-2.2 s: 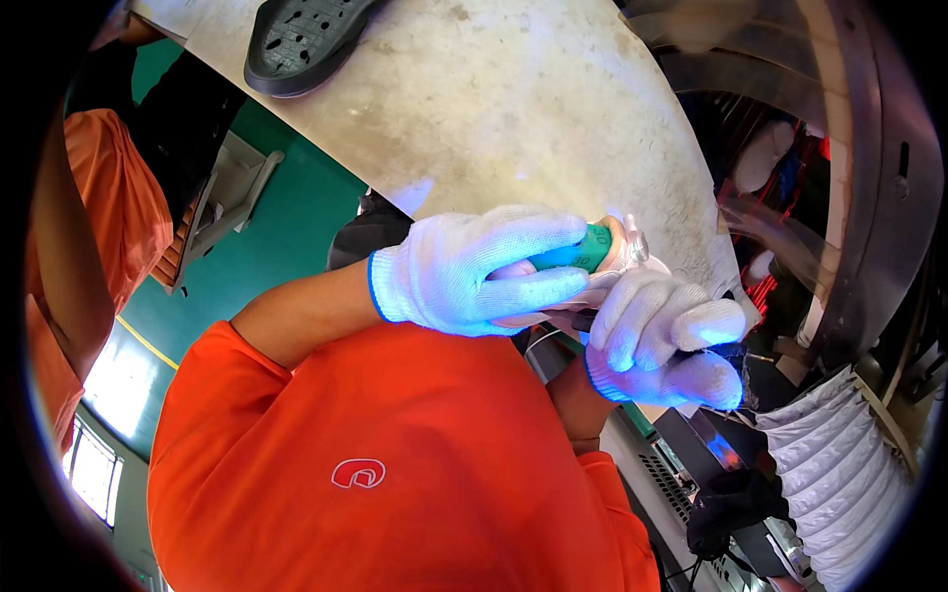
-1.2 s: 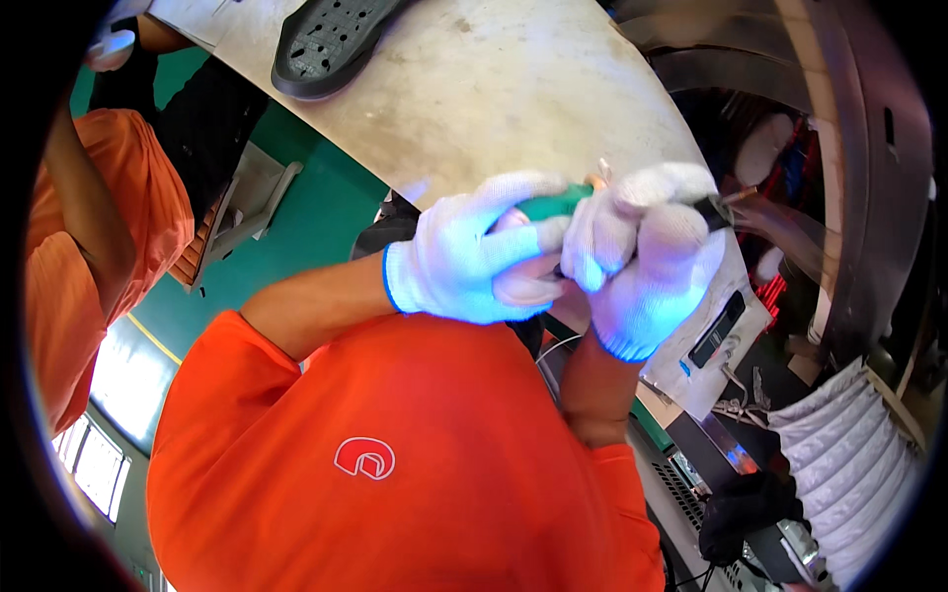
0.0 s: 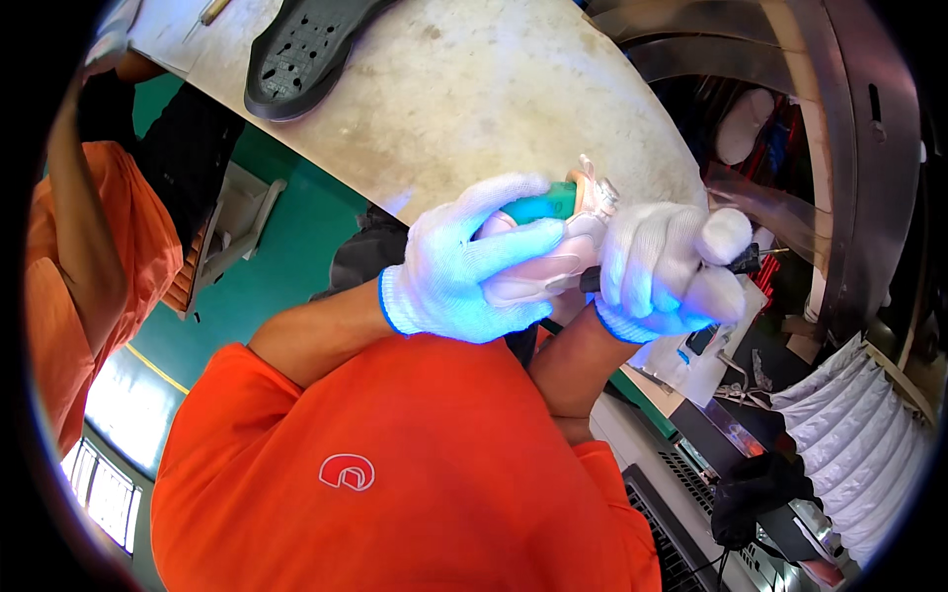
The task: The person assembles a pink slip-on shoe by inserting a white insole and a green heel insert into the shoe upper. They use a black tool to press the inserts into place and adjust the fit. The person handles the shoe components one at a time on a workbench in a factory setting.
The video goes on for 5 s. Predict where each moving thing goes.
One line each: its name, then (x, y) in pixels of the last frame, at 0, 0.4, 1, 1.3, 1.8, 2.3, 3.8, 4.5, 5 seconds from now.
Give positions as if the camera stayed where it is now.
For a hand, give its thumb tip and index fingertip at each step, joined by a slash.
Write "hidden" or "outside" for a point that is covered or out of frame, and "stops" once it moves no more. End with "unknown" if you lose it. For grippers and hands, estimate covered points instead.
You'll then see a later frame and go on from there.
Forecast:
pink shoe with sole on a green last: (555, 244) (551, 215) (530, 224) (519, 229) (533, 230) (563, 213) (593, 255) (595, 278) (590, 270)
black-handled knife tool: (659, 272) (638, 185) (617, 196) (602, 195) (619, 202) (675, 214) (684, 275) (674, 259) (670, 277)
left hand: (542, 281)/(560, 228) (542, 273)/(551, 181) (525, 269)/(544, 188) (527, 282)/(545, 194) (533, 278)/(550, 195) (529, 251)/(534, 155) (539, 282)/(641, 207) (554, 298)/(640, 239) (547, 298)/(627, 254)
right hand: (729, 292)/(705, 217) (707, 106)/(682, 123) (664, 108)/(652, 130) (637, 99)/(632, 133) (652, 105)/(647, 138) (733, 167)/(716, 187) (727, 230)/(711, 216) (673, 220)/(680, 215) (556, 302)/(612, 220)

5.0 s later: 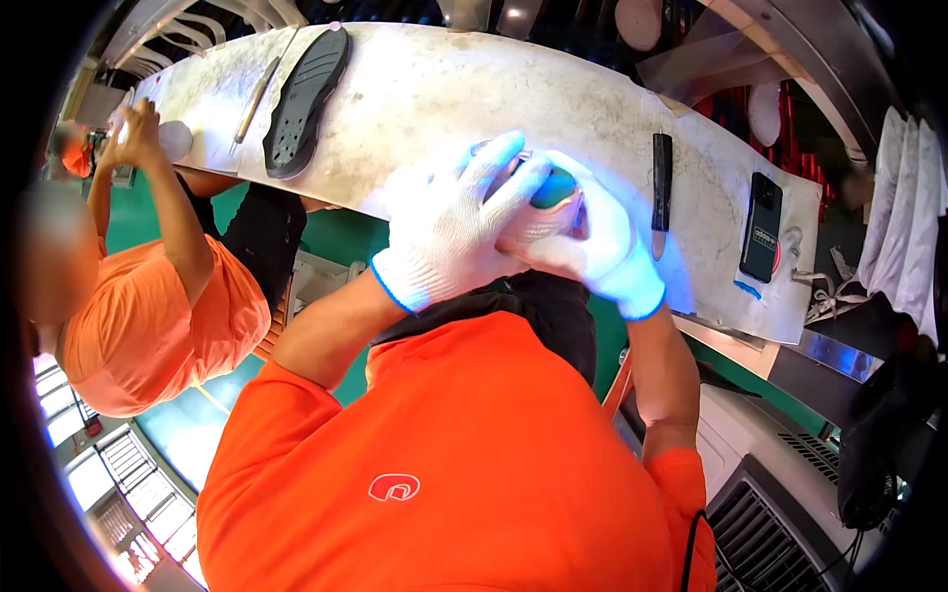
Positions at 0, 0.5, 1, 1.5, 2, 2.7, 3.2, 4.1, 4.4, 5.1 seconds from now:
pink shoe with sole on a green last: (539, 204) (535, 195) (516, 206) (535, 200) (495, 166) (484, 239) (521, 132) (537, 122) (542, 147) hidden
black-handled knife tool: (661, 189) (661, 189) (661, 189) (661, 189) (661, 189) (661, 189) (638, 191) (597, 193) (648, 200) (649, 227)
left hand: (519, 248)/(543, 165) (516, 242)/(534, 146) (489, 252)/(498, 142) (513, 222)/(513, 139) (401, 134)/(425, 121) (458, 241)/(459, 186) (481, 121)/(465, 99) (503, 160)/(496, 86) (504, 180)/(500, 109) unknown
right hand: (525, 248)/(545, 155) (502, 229)/(544, 147) (527, 261)/(536, 183) (535, 230)/(562, 161) (525, 197)/(544, 141) (512, 282)/(533, 229) (609, 147)/(670, 118) (585, 195)/(596, 171) (614, 177)/(651, 152) unknown

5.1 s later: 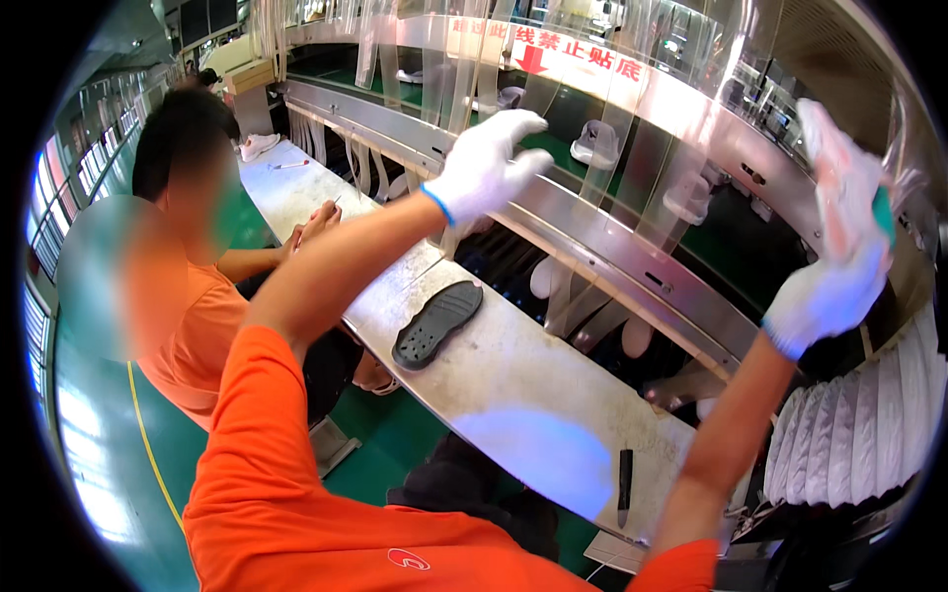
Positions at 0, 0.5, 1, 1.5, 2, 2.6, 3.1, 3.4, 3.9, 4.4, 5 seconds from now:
white shoe sole: hidden (455, 82) (570, 364) (560, 426) (561, 422) (579, 468) (572, 469) (575, 467) (593, 476) (553, 483) (557, 479)
pink shoe upper on a green last: hidden hidden hidden hidden hidden (504, 435) (504, 439) (532, 436) (533, 424) stops
left hand: (542, 160)/(539, 123) (479, 109)/(469, 103) (536, 432)/(553, 422) (459, 236)/(461, 220) (462, 216)/(453, 209) (487, 462)/(486, 447) (466, 482)/(482, 460) (511, 464)/(534, 459) (492, 482)/(517, 463) (542, 483)/(545, 471) (554, 476)/(549, 475)
right hand: (874, 228)/(870, 205) (791, 139)/(810, 130) (553, 426)/(573, 403) (562, 472)/(568, 448) (561, 467)/(568, 445) (566, 508)/(580, 492) (556, 511)/(577, 497) (562, 510)/(576, 495) (575, 507)/(585, 506) (559, 512)/(586, 492) (541, 514)/(555, 508)

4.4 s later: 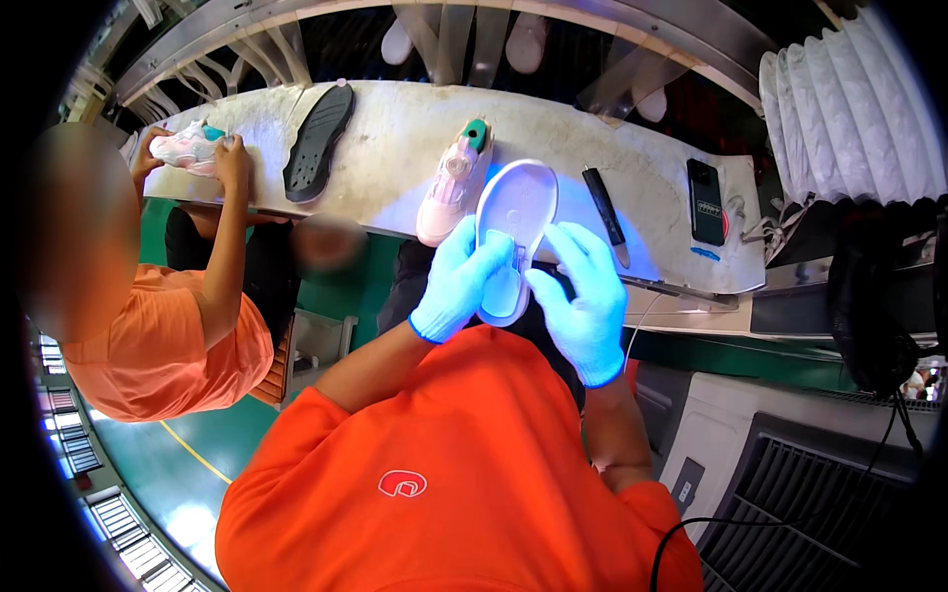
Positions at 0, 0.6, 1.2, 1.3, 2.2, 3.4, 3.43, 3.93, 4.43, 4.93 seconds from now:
white shoe sole: (512, 237) (517, 232) (521, 228) (522, 227) (535, 196) (535, 196) (535, 196) (540, 200) (527, 197) (526, 194)
left hand: (502, 244)/(502, 231) (513, 231)/(510, 233) (517, 229)/(511, 231) (517, 231)/(511, 232) (468, 187)/(455, 137) (469, 163)/(455, 144) (470, 163)/(455, 144) (476, 248)/(495, 206) (493, 241)/(492, 233) (497, 239)/(501, 228)
right hand: (533, 269)/(552, 229) (520, 283)/(530, 267) (523, 262)/(533, 235) (519, 263)/(531, 241) (562, 208)/(583, 190) (491, 191)/(497, 182) (499, 189)/(504, 180) (573, 230)/(589, 209) (516, 252)/(526, 222) (512, 232)/(510, 210)

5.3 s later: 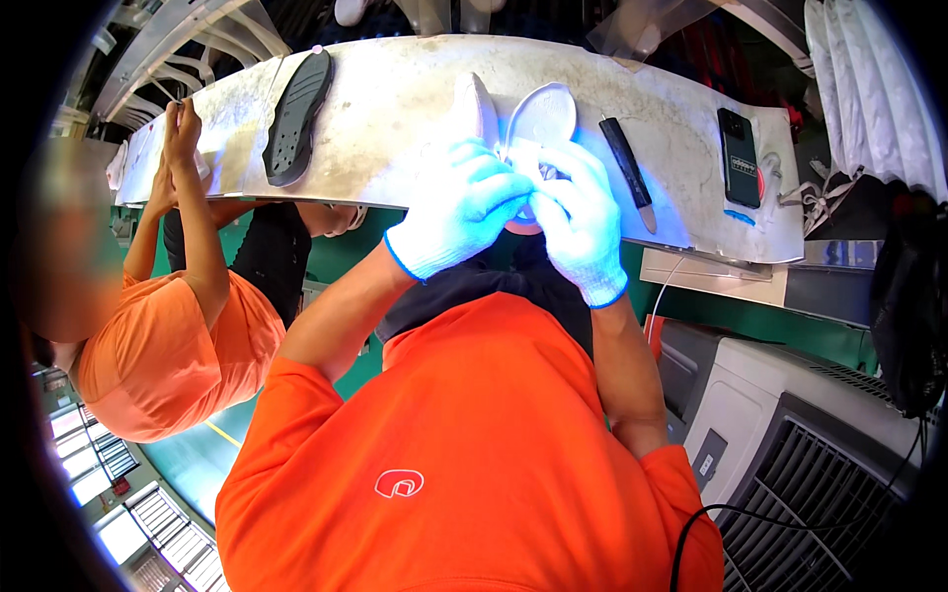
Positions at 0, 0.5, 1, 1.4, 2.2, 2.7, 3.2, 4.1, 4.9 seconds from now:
left hand: (517, 203)/(522, 192) (512, 188)/(513, 177) (508, 186)/(509, 176) (507, 192)/(510, 184) (507, 195)/(509, 189) (507, 195)/(507, 188) (490, 146)/(487, 138) (510, 167)/(510, 161) (511, 165)/(510, 157)
right hand: (540, 194)/(532, 171) (542, 181)/(546, 161) (531, 192)/(529, 169) (528, 193)/(524, 169) (527, 196)/(520, 170) (518, 196)/(518, 175) (543, 171)/(549, 157) (536, 176)/(533, 159) (542, 178)/(547, 161)

